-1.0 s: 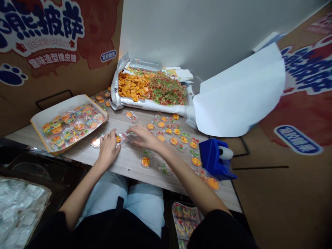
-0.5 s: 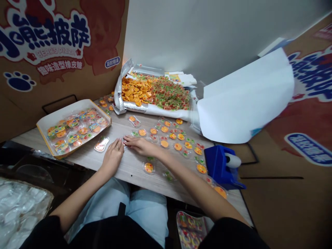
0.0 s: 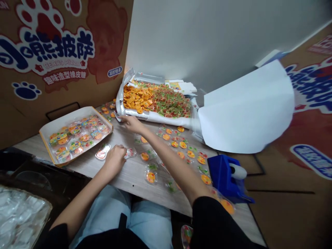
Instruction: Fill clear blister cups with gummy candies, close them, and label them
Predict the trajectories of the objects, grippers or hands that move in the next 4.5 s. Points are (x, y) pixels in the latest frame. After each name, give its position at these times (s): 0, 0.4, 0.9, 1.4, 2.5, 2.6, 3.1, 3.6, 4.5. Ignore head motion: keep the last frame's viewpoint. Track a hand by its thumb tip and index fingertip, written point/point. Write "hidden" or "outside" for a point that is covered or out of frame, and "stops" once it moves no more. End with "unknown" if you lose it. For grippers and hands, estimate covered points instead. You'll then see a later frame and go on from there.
clear blister cup with gummies: (130, 153) (129, 160) (112, 104) hidden hidden hidden hidden hidden hidden
clear blister cup with gummies: (120, 119) (118, 125) (122, 133) (119, 112) hidden hidden hidden hidden hidden
clear blister cup with gummies: (151, 175) (151, 175) (151, 175) (151, 175) (160, 152) (165, 154) (161, 148) stops
left hand: (123, 158)/(125, 156) (127, 169)/(128, 162) (112, 110)/(107, 105) (109, 150)/(110, 144) (142, 150)/(144, 136) (149, 161)/(153, 142) (186, 147)/(186, 144) (167, 149)/(168, 144) (163, 152)/(164, 148)
right hand: (125, 126)/(115, 121) (120, 133)/(117, 134) (123, 141)/(122, 138) (116, 117)/(119, 114) (150, 164)/(148, 149) (156, 157)/(153, 142) (216, 162)/(204, 156) (202, 158)/(194, 154) (176, 172)/(173, 165)

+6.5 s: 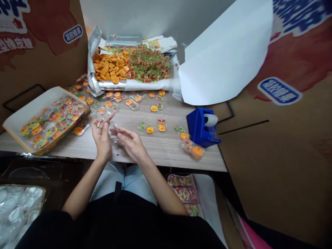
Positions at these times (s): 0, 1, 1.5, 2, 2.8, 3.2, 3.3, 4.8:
blister cup with orange and red gummies: (115, 135) (119, 133) (118, 129) (119, 131) (122, 128) (115, 129) stops
blister cup with orange and green gummies: (146, 128) (146, 128) (146, 128) (146, 128) (142, 131) (147, 131) (147, 130) (134, 131)
left hand: (105, 121)/(102, 120) (108, 125)/(110, 119) (115, 127)/(118, 121) (116, 126)/(117, 125) (127, 132)/(124, 116) (145, 134)/(145, 124) (143, 133)/(146, 123) (64, 108)/(53, 98)
right hand: (118, 135)/(114, 127) (114, 153)/(115, 132) (116, 143)/(115, 128) (123, 144)/(121, 130) (143, 137)/(138, 122) (150, 135)/(143, 128) (151, 135)/(143, 128) (151, 135)/(149, 124)

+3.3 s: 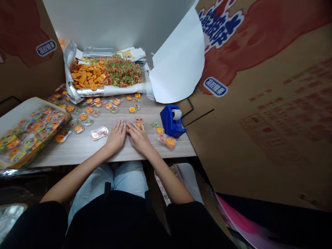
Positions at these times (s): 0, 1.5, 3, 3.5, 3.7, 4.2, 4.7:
blister cup with orange and green gummies: (127, 131) (116, 134) stops
blister cup with orange and red gummies: (140, 123) (138, 125) (123, 129) (131, 130) (132, 130) (135, 131) (132, 131)
left hand: (125, 135)/(126, 125) (45, 119)/(32, 110) (96, 102)/(101, 106) (123, 127)/(127, 128) (126, 128)/(127, 130) (117, 121)/(123, 117) (111, 121)/(113, 114)
right hand: (131, 135)/(124, 130) (131, 135)/(128, 125) (113, 131)/(113, 121) (129, 133)/(129, 130) (132, 133)/(129, 130) (137, 135)/(132, 130) (141, 109)/(134, 105)

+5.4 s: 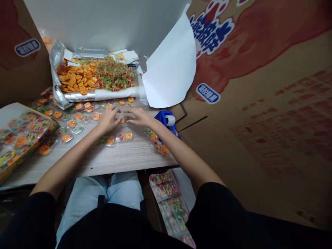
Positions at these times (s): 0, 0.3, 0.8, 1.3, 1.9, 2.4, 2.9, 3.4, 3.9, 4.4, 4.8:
blister cup with orange and green gummies: (122, 118) (123, 117) (121, 124) (134, 125) (118, 119) (110, 123) hidden hidden hidden hidden hidden
blister cup with orange and green gummies: (151, 135) (151, 135) (151, 135) (151, 135) hidden hidden hidden hidden hidden (148, 132) (130, 135)
left hand: (122, 118)/(121, 113) (120, 123)/(120, 121) (112, 130)/(116, 121) (29, 131)/(33, 120) (17, 126)/(14, 126) (87, 119)/(88, 114) (99, 127)/(94, 119) (110, 127)/(111, 129) (106, 129)/(110, 124) (93, 129)/(94, 125) (90, 120)/(94, 118)
right hand: (126, 122)/(121, 114) (128, 122)/(122, 118) (133, 127)/(121, 122) (134, 115)/(131, 109) (126, 125)/(119, 117) (100, 131)/(91, 118) (117, 124)/(111, 119) (120, 127)/(116, 128) (120, 127)/(112, 127) (149, 137)/(149, 129) (129, 141)/(125, 131)

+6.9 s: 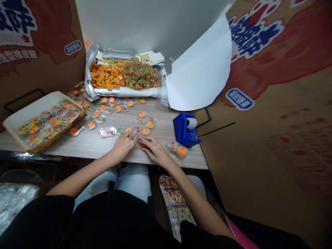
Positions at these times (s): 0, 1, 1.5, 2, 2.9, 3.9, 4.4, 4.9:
blister cup with orange and red gummies: (108, 131) (108, 131) (115, 122) (127, 118) hidden hidden hidden hidden
blister cup with orange and green gummies: (126, 131) (125, 121) (132, 113) (132, 113) hidden hidden hidden hidden
blister cup with orange and green gummies: (139, 143) (150, 127) (150, 127) (150, 127) hidden hidden hidden hidden
right hand: (142, 148)/(136, 141) (132, 129)/(128, 118) (118, 126)/(111, 122) (127, 137)/(127, 122) (130, 115)/(129, 109) (97, 116)/(99, 104) (97, 105)/(93, 102) (86, 98)/(83, 95)

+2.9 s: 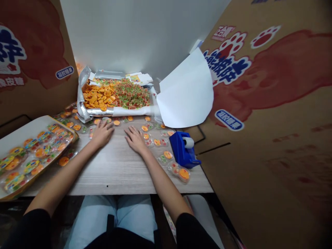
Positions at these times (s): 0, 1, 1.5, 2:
left hand: (112, 133)/(115, 131) (94, 158)/(89, 145) (95, 140)/(94, 129) (91, 108)/(87, 110)
right hand: (127, 136)/(125, 130) (92, 139)/(94, 126) (91, 127)/(87, 124) (79, 120)/(77, 117)

